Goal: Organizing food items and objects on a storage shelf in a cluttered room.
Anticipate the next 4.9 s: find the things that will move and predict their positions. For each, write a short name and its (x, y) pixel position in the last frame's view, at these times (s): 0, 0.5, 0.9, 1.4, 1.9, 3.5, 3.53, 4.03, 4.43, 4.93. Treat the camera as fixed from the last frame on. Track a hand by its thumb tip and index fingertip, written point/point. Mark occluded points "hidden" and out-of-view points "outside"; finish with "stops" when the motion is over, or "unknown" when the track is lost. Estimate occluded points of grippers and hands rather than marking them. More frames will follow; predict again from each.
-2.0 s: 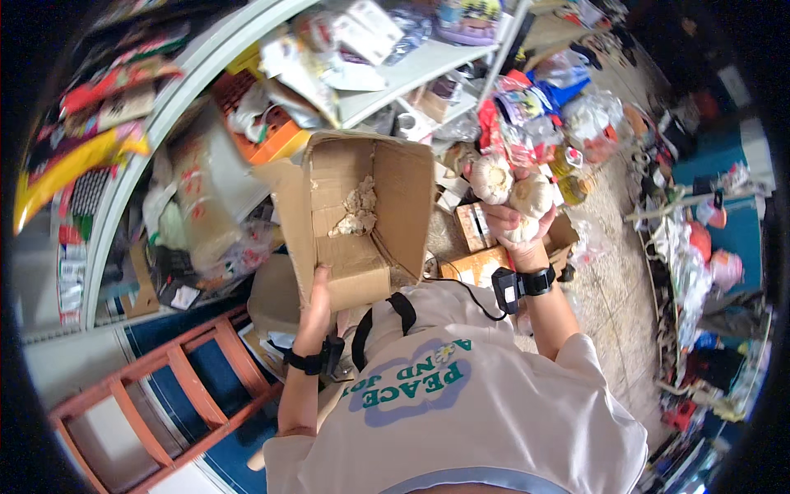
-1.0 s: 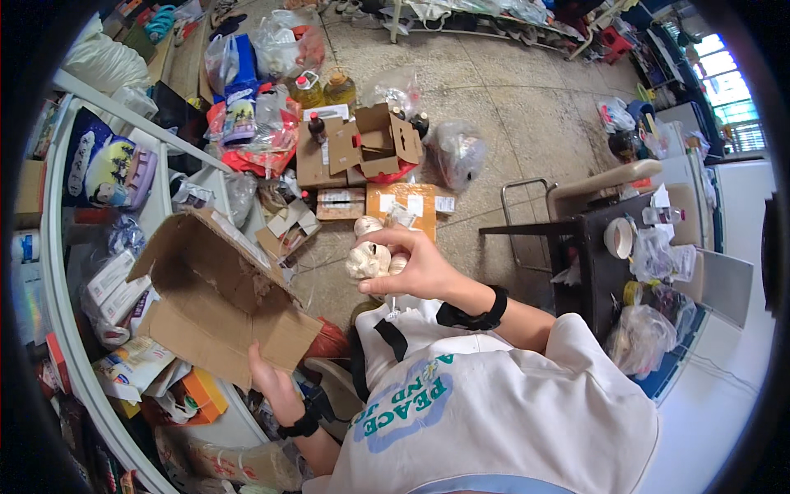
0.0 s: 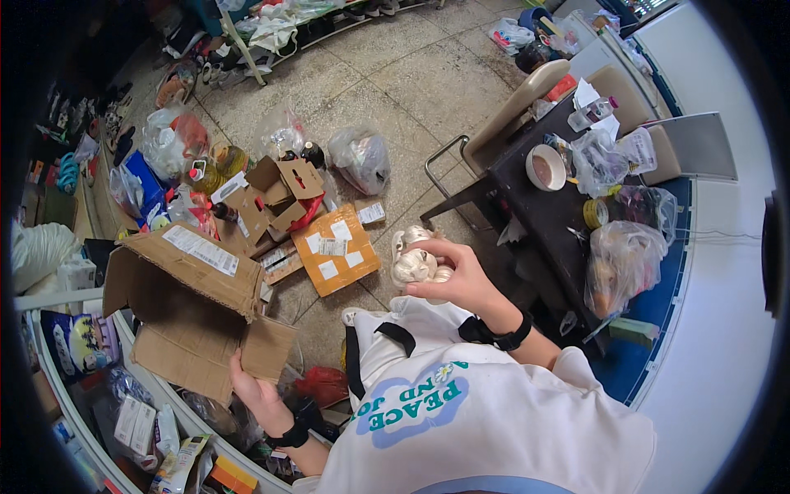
open cardboard box with white shipping label: (191, 309) (214, 153) (309, 66) outside outside outside outside outside outside outside
bunch of garlic bulbs: (417, 258) (494, 147) (512, 129) (543, 116) (513, 59) outside outside outside outside outside
left hand: (235, 352)/(243, 339) (249, 229)/(262, 214) (316, 130)/(331, 124) (401, 16)/(403, 23) outside outside outside outside outside (462, 2)/(461, 1)
right hand: (409, 290)/(407, 254) (490, 164)/(483, 144) (512, 141)/(504, 126) (541, 126)/(536, 112) (509, 56)/(510, 60) outside outside outside outside outside

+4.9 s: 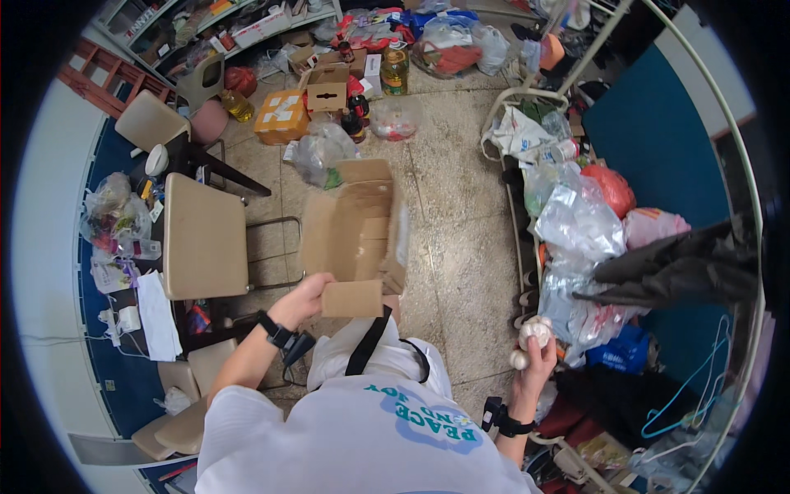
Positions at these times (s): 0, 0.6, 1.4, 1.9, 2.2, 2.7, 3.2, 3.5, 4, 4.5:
open cardboard box with white shipping label: (357, 235) (323, 147) (334, 55) (288, 82) (286, 83) (301, 61) (341, 31) (392, 19) (467, 15) (459, 13)
bunch of garlic bulbs: (532, 340) (508, 147) (492, 24) (449, 16) (441, 15) (446, 17) (452, 19) (466, 7) outside outside
left hand: (337, 282)/(344, 286) (308, 179)/(317, 180) (332, 79)/(336, 81) (282, 103)/(282, 107) (272, 110)/(258, 106) (285, 81)/(285, 85) (314, 52)/(307, 48) (371, 28)/(373, 32) (446, 24)/(449, 23) (449, 23)/(448, 25)
right hand: (531, 337)/(540, 324) (506, 139)/(511, 136) (493, 19)/(492, 21) (447, 11)/(449, 13) (437, 9)/(439, 12) (447, 10)/(450, 13) (454, 11)/(455, 15) (467, 2)/(469, 4) outside outside

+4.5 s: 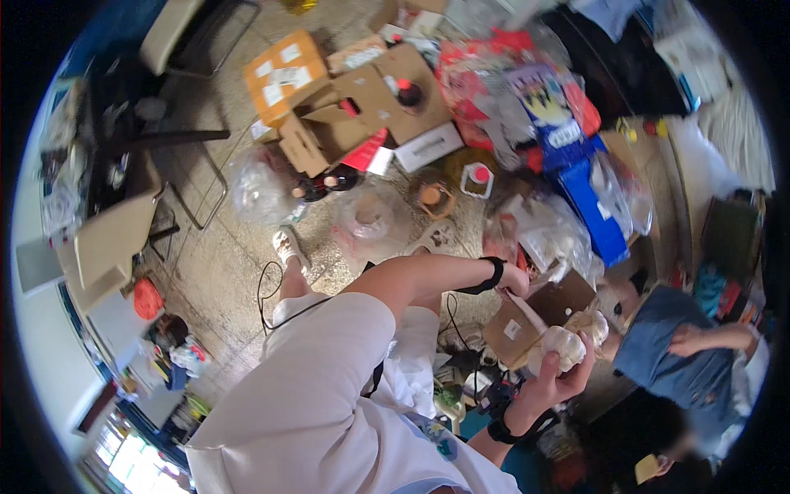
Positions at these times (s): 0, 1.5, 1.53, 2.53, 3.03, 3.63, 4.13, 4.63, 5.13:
open cardboard box with white shipping label: (538, 316) (105, 211) (104, 211) (112, 155) (128, 125) (273, 115) (323, 140) (322, 142) (329, 145)
bunch of garlic bulbs: (571, 341) (175, 267) (174, 264) (61, 251) (144, 312) (286, 321) (305, 294) (309, 287) (304, 287)
brown carton with handle-slot flap: (323, 127) (323, 127) (323, 127) (323, 127) (323, 127) (323, 127) (323, 127) (323, 127) (361, 103)
left hand: (510, 299)/(506, 296) (99, 247)/(101, 246) (98, 246)/(100, 245) (101, 185)/(104, 181) (108, 148)/(111, 142) (253, 72)/(272, 65) (318, 96)/(334, 91) (315, 103)/(332, 86) (316, 103)/(321, 102)
right hand: (551, 352)/(578, 332) (166, 272)/(179, 241) (165, 266)/(177, 237) (50, 290)/(52, 246) (138, 332)/(153, 299) (284, 324)/(305, 304) (306, 296)/(318, 280) (309, 287)/(321, 275) (304, 285)/(315, 275)

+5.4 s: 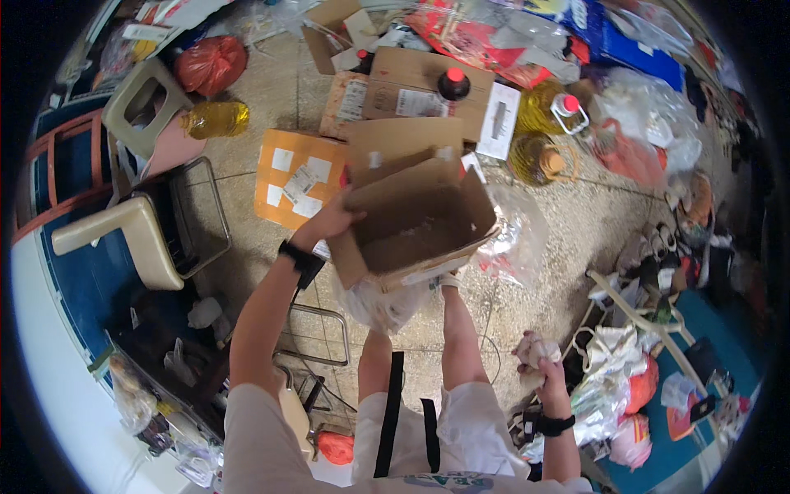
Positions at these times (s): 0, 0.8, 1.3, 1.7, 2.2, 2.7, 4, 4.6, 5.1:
open cardboard box with white shipping label: (413, 225) (260, 362) (222, 408) (241, 434) (394, 472) (652, 412) hidden hidden hidden
bunch of garlic bulbs: (536, 356) (512, 397) (507, 492) outside (605, 474) (671, 440) hidden hidden hidden
brown carton with handle-slot flap: (401, 146) (195, 282) (160, 282) (160, 285) (178, 281) (418, 27) hidden hidden hidden
left hand: (358, 216)/(353, 190) (223, 390)/(216, 379) (193, 426)/(187, 416) (199, 449)/(190, 440) outside (591, 491)/(600, 488) unknown
right hand: (539, 360)/(529, 334) (516, 399)/(511, 366) outside/(521, 466) outside/(525, 492) (620, 473)/(620, 456) (683, 438)/(684, 423) unknown

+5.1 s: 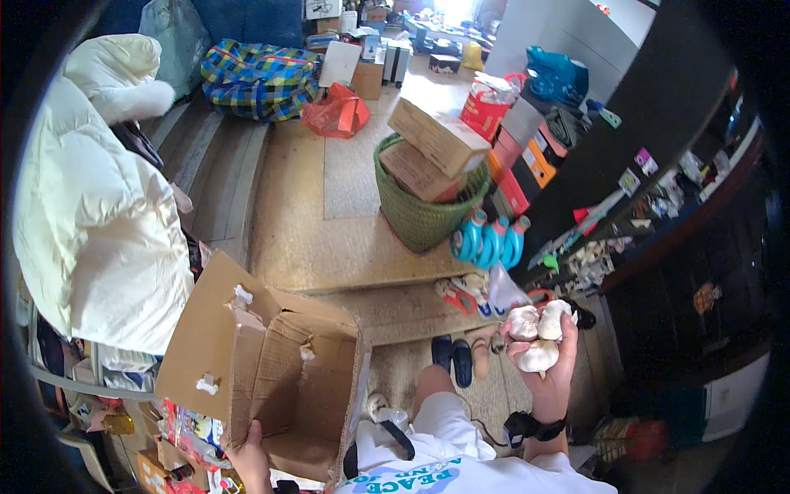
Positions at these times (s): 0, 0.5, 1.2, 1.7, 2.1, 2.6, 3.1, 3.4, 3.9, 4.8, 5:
open cardboard box with white shipping label: (300, 385) (282, 255) (259, 96) (289, 12) outside outside outside outside (472, 4) (527, 26) (536, 31)
bunch of garlic bulbs: (538, 333) (416, 147) (355, 67) outside outside (449, 5) (465, 4) (487, 13) (510, 22) (552, 46) (558, 48)
brown carton with handle-slot flap: (204, 340) (205, 198) (212, 68) (260, 2) outside outside outside outside outside (518, 18) (528, 24)
left hand: (256, 425)/(240, 412) (235, 293)/(214, 297) (223, 120)/(210, 119) (255, 30)/(249, 30) (319, 1)/(317, 0) outside (408, 0)/outside (429, 3)/(428, 2) (457, 6)/(456, 6) (514, 24)/(514, 23) (523, 28)/(524, 28)
right hand: (568, 314)/(537, 306) (430, 130)/(413, 137) (365, 57)/(351, 67) outside outside (459, 2)/(454, 5) (472, 1)/(468, 4) (493, 11)/(490, 13) (516, 20)/(513, 22) (557, 46)/(555, 48) (563, 48)/(561, 50)

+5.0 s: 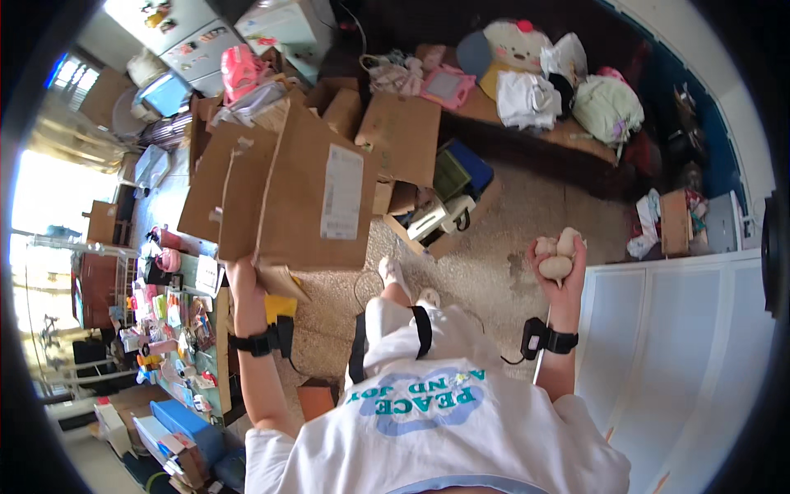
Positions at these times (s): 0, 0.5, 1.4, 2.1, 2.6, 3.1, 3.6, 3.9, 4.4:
open cardboard box with white shipping label: (300, 198) (459, 146) (454, 181) (463, 182) (461, 182) (460, 167) stops
bunch of garlic bulbs: (555, 254) (576, 250) (601, 185) (599, 179) (583, 162) (551, 127) (543, 132) (523, 158) (512, 190)
brown carton with handle-slot flap: (212, 179) (406, 104) (414, 157) stops
left hand: (253, 247)/(246, 233) (421, 151)/(421, 147) (427, 187)/(421, 184) (434, 190)/(432, 183) (442, 191)/(415, 195) (445, 168)/(427, 164) (503, 168)/(490, 168) (494, 187)/(492, 185) (491, 201)/(486, 179)
right hand: (578, 236)/(559, 237) (601, 238)/(588, 236) (608, 168)/(600, 175) (598, 167)/(601, 166) (584, 143)/(578, 151) (550, 108)/(542, 115) (540, 111)/(531, 120) (518, 149)/(505, 148) (527, 208)/(510, 191)

